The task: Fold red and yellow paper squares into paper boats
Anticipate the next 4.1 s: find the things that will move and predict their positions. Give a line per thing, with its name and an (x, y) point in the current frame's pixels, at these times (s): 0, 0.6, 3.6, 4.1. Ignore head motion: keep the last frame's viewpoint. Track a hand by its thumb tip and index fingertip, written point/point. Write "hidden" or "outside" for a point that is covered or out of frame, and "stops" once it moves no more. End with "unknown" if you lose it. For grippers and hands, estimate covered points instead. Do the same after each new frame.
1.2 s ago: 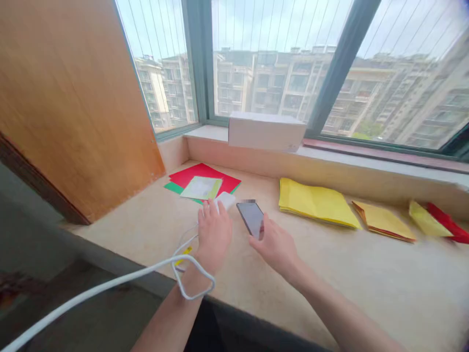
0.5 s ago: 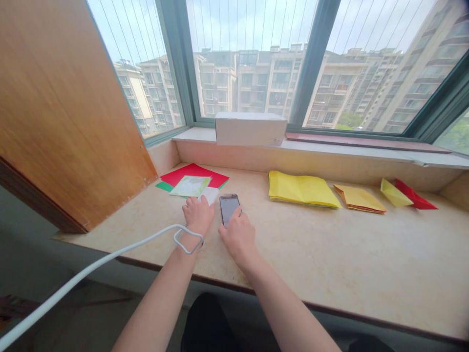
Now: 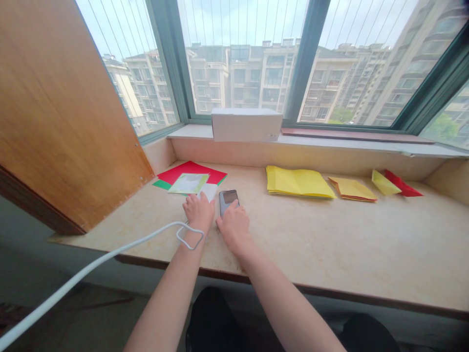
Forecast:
left hand: (211, 201)/(202, 197) (212, 198)/(203, 189) (346, 214)/(345, 208) (290, 192)/(292, 189)
right hand: (224, 216)/(238, 200) (223, 213)/(241, 201) (352, 194)/(346, 185) (326, 194)/(316, 189)

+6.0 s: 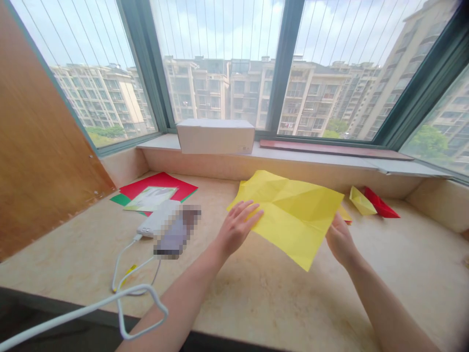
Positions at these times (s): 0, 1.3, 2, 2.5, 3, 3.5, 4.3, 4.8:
large yellow paper sheet: (288, 212) (266, 200) stops
golden-yellow paper square: (344, 213) (267, 214) (273, 233) (282, 239) (281, 228) (285, 248) (281, 258) (283, 259)
left hand: (251, 220)/(264, 214) (262, 215)/(263, 209) (263, 224)/(267, 221) (259, 226)/(267, 226) (265, 222)/(263, 217) (277, 235)/(278, 235) (274, 231)/(270, 237) (273, 231)/(267, 239)
right hand: (320, 218)/(312, 207) (265, 251)/(256, 245) (286, 234)/(278, 224) (293, 233)/(297, 234) (311, 213)/(288, 207) (281, 234)/(279, 225) (285, 232)/(279, 239) (284, 232)/(279, 238)

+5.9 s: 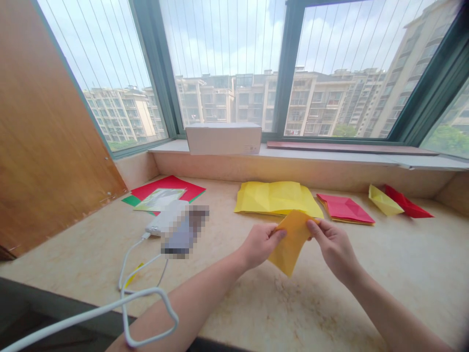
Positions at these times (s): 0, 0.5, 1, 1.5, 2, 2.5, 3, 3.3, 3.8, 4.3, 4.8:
golden-yellow paper square: (291, 241) (302, 230) (292, 213) (289, 208) (286, 215) (274, 223) (275, 226) (281, 225) (299, 230) (292, 233) (295, 231)
left hand: (289, 232)/(288, 244) (291, 234)/(291, 243) (286, 223)/(283, 227) (283, 221)/(284, 233) (278, 218)/(275, 211) (285, 225)/(274, 205) (279, 222)/(273, 204) (281, 223)/(281, 209) (255, 205)/(284, 215) (280, 220)/(283, 216) (274, 213)/(279, 216)
right hand: (308, 223)/(306, 233) (324, 214)/(313, 212) (302, 223)/(297, 231) (296, 229)/(293, 239) (295, 229)/(289, 232) (282, 249)/(276, 239) (290, 236)/(287, 245) (302, 222)/(294, 229) (318, 215)/(311, 218) (310, 223)/(308, 210) (318, 227)/(310, 226)

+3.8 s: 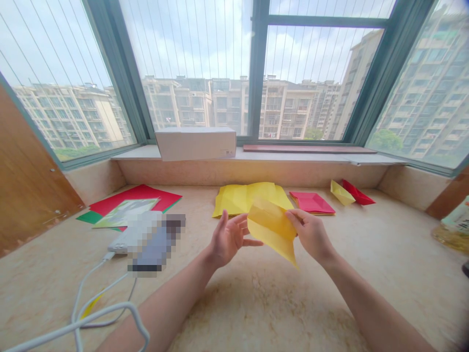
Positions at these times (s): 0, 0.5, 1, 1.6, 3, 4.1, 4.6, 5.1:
left hand: (228, 210)/(257, 216) (254, 222)/(257, 217) (248, 215)/(254, 218) (258, 226)/(256, 229) (260, 230)/(256, 227) (261, 230)/(257, 224) (259, 225)/(257, 225) (252, 219)/(252, 217)
right hand: (288, 213)/(283, 216) (280, 221)/(279, 209) (288, 224)/(281, 224) (292, 214)/(283, 207) (284, 224)/(284, 202) (283, 217)/(284, 207) (280, 223)/(281, 214) (286, 222)/(280, 219)

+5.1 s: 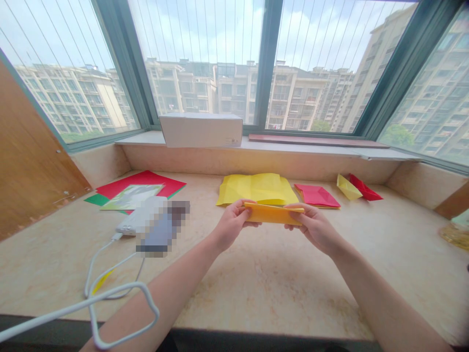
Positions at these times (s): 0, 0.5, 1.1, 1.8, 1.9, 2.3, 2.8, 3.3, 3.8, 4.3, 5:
golden-yellow paper square: (273, 214) (269, 213) (276, 216) (276, 222) (276, 220) (278, 221) (279, 225) (280, 218) (275, 230) (267, 236) (263, 238)
left hand: (257, 208)/(257, 206) (259, 211)/(256, 210) (278, 236)/(274, 232) (278, 236)/(277, 244) (278, 232)/(279, 246) (277, 236)/(279, 247) (273, 231)/(281, 248) (273, 232)/(271, 248) (278, 237)/(271, 213) (280, 237)/(274, 215) (283, 242)/(279, 228)
right hand: (291, 212)/(285, 209) (285, 220)/(281, 221) (283, 211)/(280, 193) (289, 210)/(275, 213) (282, 217)/(267, 214) (279, 219)/(268, 220) (291, 216)/(276, 219) (295, 208)/(281, 207) (281, 212)/(283, 228) (271, 220)/(268, 212) (268, 228)/(263, 236)

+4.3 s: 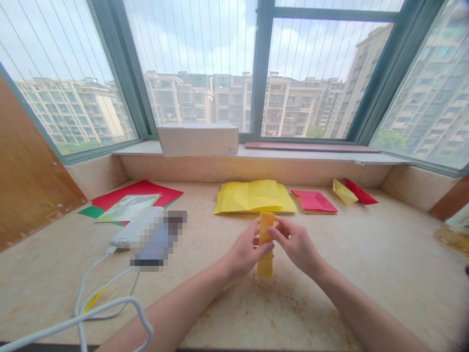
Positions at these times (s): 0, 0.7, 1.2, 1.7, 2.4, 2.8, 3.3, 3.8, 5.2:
golden-yellow paper square: (265, 244) (261, 247) (265, 248) (267, 248) (272, 251) (270, 245) (272, 250) (274, 249) (268, 230)
left hand: (278, 246)/(272, 223) (281, 251)/(277, 237) (279, 245)/(278, 237) (276, 241)/(275, 238) (262, 224)/(272, 234) (267, 226)/(272, 226) (273, 240)/(269, 245) (275, 243)/(275, 246) (266, 225)/(270, 223)
right hand: (269, 228)/(266, 220) (266, 237)/(261, 245) (271, 232)/(261, 231) (271, 230)/(265, 226) (282, 236)/(266, 232) (283, 230)/(267, 222) (271, 232)/(267, 216) (270, 232)/(268, 227) (275, 225)/(272, 209)

